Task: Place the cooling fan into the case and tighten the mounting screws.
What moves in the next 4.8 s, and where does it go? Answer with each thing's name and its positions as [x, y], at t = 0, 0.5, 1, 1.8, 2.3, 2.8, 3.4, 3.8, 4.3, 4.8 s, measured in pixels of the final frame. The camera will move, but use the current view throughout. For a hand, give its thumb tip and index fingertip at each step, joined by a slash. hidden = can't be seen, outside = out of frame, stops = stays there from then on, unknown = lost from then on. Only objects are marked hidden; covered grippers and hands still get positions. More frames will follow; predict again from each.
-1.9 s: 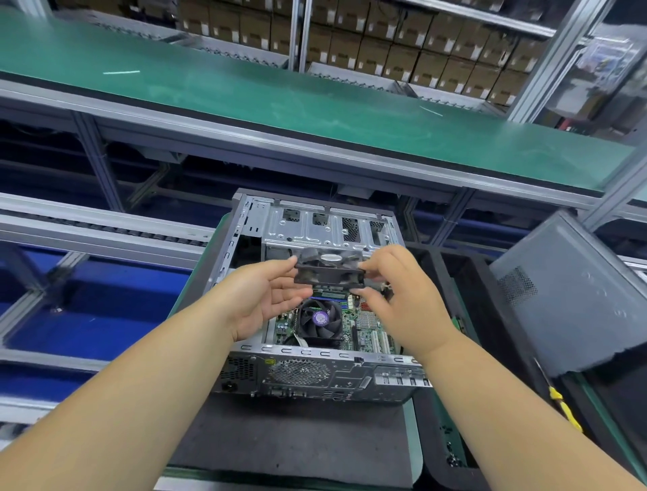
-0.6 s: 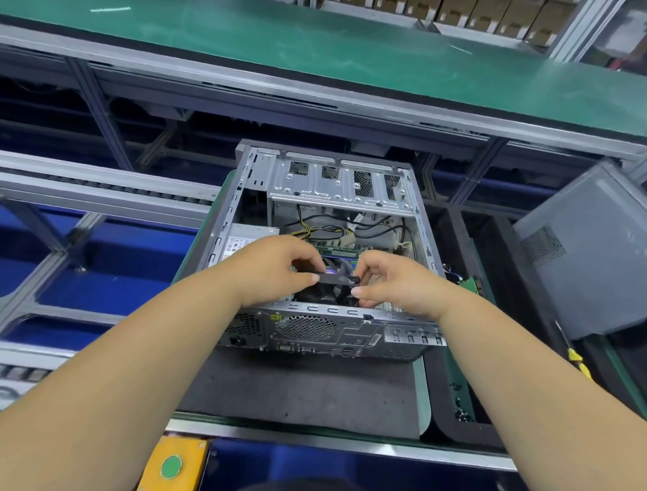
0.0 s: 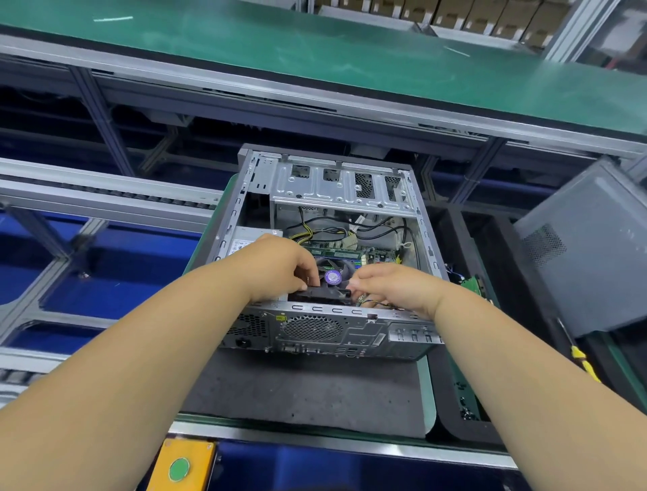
yellow and black screwdriver: [580, 356] [580, 356] [580, 356] [584, 357] [580, 343] [532, 344] [495, 363] [511, 351] [501, 356] [497, 366]
left hand: [308, 283]/[320, 283] [287, 268]/[316, 278] [407, 283]/[393, 287] [537, 349]/[557, 346] [506, 343]/[521, 341] [487, 349]/[500, 346] [475, 350]/[485, 347] [480, 348]/[492, 344] [479, 354]/[491, 350] [478, 353]/[489, 350]
right hand: [347, 281]/[347, 295] [366, 265]/[364, 271] [508, 271]/[506, 300] [586, 367]/[593, 357] [587, 354]/[594, 349] [541, 344]/[543, 333] [499, 362]/[490, 352] [519, 350]/[509, 340] [506, 355]/[497, 344] [501, 366]/[493, 355]

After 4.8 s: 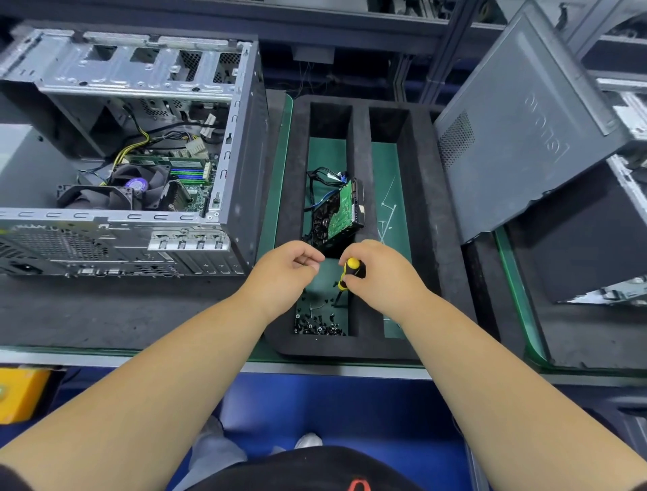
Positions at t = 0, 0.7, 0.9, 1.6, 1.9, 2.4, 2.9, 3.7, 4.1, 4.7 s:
yellow and black screwdriver: [347, 276] [402, 216] [422, 204] [495, 117] [424, 87] [80, 143] outside outside outside outside
small metal screw: hidden [347, 250] [349, 236] [340, 186] [286, 182] [89, 129] [37, 109] [48, 217] [61, 244] [58, 248]
left hand: [314, 263]/[325, 258] [332, 246]/[338, 251] [341, 236]/[345, 236] [327, 186]/[339, 185] [282, 175]/[296, 174] [95, 117]/[110, 127] [92, 174]/[110, 168] [68, 188]/[86, 195] [69, 190]/[80, 201] [71, 183]/[79, 199]
right hand: [347, 276]/[340, 265] [400, 208]/[399, 194] [419, 192]/[420, 177] [479, 102]/[484, 77] [430, 87]/[434, 39] [206, 149]/[201, 131] [146, 170]/[129, 167] [116, 301]/[98, 297] [96, 341]/[83, 331] [95, 332]/[71, 327]

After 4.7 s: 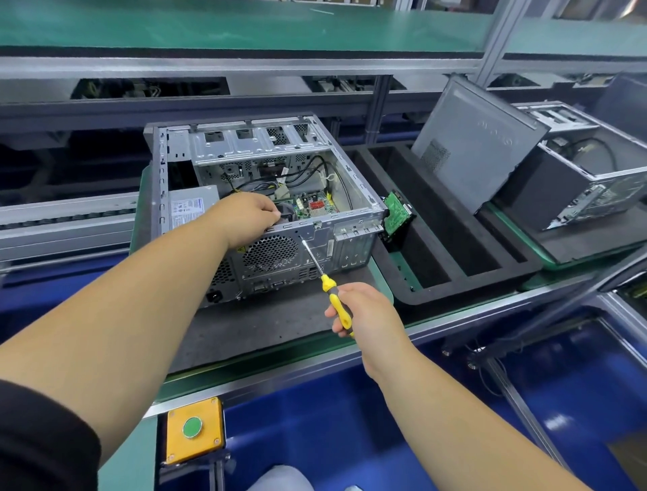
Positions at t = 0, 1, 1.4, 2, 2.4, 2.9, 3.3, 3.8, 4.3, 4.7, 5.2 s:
yellow and black screwdriver: [332, 289] [327, 284] [322, 283] [317, 280] [319, 283] [312, 282] [318, 281] [316, 281] [317, 281] [310, 284] [317, 276]
right hand: [340, 293]/[328, 291] [332, 286]/[323, 287] [326, 290]/[311, 295] [310, 279]/[306, 285] [324, 285]/[300, 294] [311, 279]/[298, 295] [313, 276]/[310, 289] [311, 266]/[303, 289] [315, 265]/[297, 292] [309, 269]/[296, 294] [304, 269]/[308, 291]

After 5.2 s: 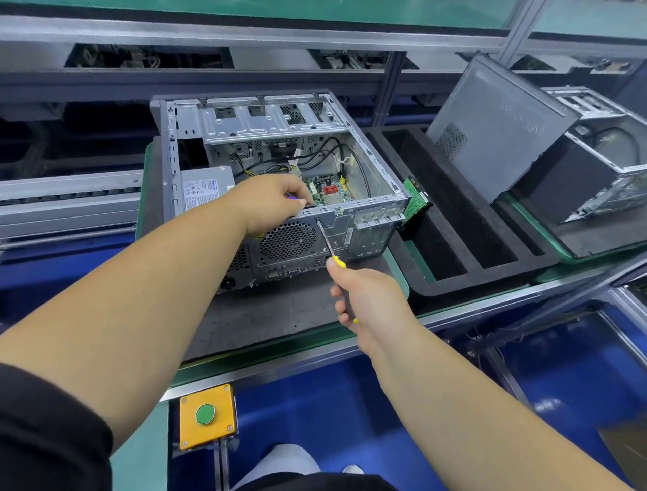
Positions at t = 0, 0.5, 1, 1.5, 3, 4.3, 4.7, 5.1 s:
yellow and black screwdriver: [340, 266] [338, 268] [336, 269] [338, 270] [339, 270] [340, 267] [370, 251] [418, 181]
left hand: [303, 199]/[311, 205] [302, 197]/[315, 205] [303, 198]/[315, 205] [302, 197]/[315, 205] [300, 197]/[314, 206] [302, 196]/[313, 204] [303, 195]/[315, 201] [323, 170]/[334, 157]
right hand: [327, 259]/[330, 281] [321, 260]/[325, 279] [331, 248]/[319, 276] [343, 257]/[318, 282] [328, 260]/[329, 281] [336, 257]/[331, 281] [366, 243]/[360, 258] [431, 191]/[425, 183]

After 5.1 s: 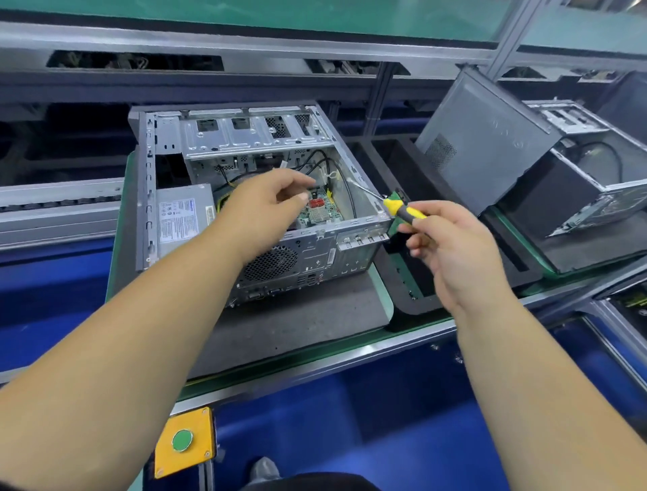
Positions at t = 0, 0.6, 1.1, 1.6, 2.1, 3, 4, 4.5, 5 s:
yellow and black screwdriver: [398, 209] [495, 191] [513, 217] [483, 247] [486, 244] [551, 176] [500, 144] [365, 170] [322, 186]
small metal screw: hidden hidden hidden [480, 268] [484, 263] [509, 194] [460, 152] [325, 143] [286, 143]
left hand: [302, 194]/[315, 180] [419, 199]/[432, 187] [463, 220]/[474, 210] [454, 231]/[466, 222] [454, 233]/[465, 224] [473, 203]/[477, 202] [420, 158]/[441, 152] [300, 174]/[298, 157] [223, 263]/[226, 232]
right hand: [411, 219]/[406, 210] [514, 178]/[502, 181] [517, 206]/[514, 215] [477, 242]/[486, 247] [480, 239]/[488, 245] [559, 159]/[555, 166] [511, 140]/[502, 142] [372, 169]/[370, 178] [328, 187]/[324, 187]

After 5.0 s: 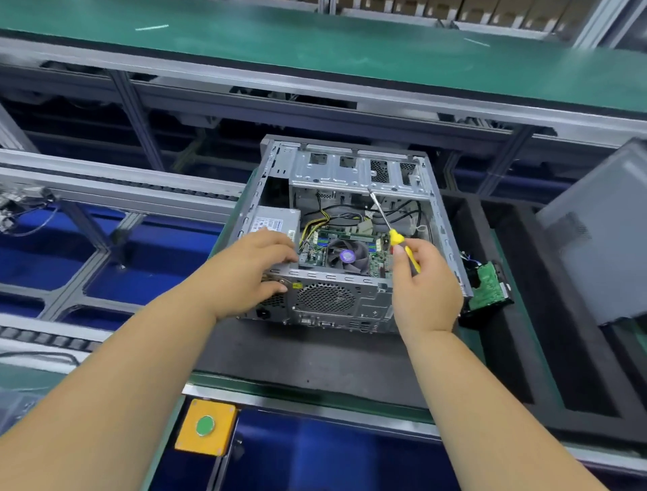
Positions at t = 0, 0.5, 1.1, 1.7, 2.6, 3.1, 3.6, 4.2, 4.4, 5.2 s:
yellow and black screwdriver: [398, 242] [431, 232] [373, 342] [344, 352] stops
small metal screw: [373, 195] [405, 189] [359, 284] [333, 300] [332, 295] stops
left hand: [284, 287]/[296, 259] [315, 288]/[325, 263] [328, 298]/[333, 264] [328, 292]/[331, 265] [332, 288]/[331, 263] [330, 283]/[333, 265] [324, 285]/[335, 266] [321, 288]/[335, 269] [322, 291]/[335, 269] [325, 293]/[336, 273]
right hand: [403, 246]/[401, 243] [433, 238]/[430, 233] [382, 347]/[367, 353] [353, 356]/[338, 358] [356, 349]/[333, 352] [347, 337]/[333, 356] [344, 338]/[331, 355] [349, 336]/[324, 357] [355, 333]/[327, 355] [344, 331]/[328, 356]

